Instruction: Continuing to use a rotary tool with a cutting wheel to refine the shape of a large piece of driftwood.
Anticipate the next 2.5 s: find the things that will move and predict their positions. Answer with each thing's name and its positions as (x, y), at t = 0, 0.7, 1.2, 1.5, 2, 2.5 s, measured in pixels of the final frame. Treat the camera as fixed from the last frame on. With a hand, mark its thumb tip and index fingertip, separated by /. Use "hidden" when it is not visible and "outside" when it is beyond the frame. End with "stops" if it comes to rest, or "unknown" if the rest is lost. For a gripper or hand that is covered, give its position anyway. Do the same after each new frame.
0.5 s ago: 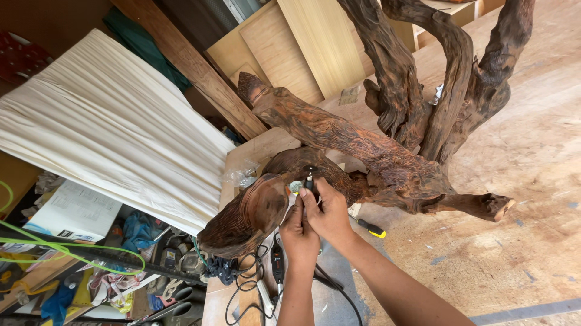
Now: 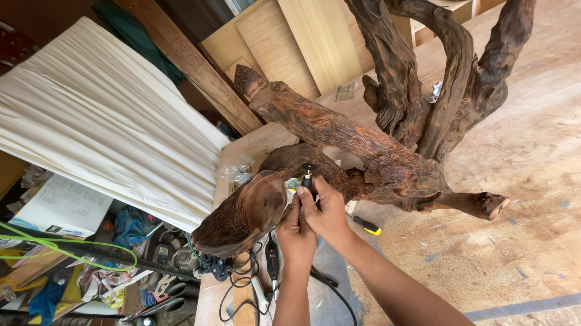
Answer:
right hand: (302, 193)/(311, 201) (302, 195)/(304, 198) (301, 195)/(302, 197) (300, 197)/(300, 197) stops

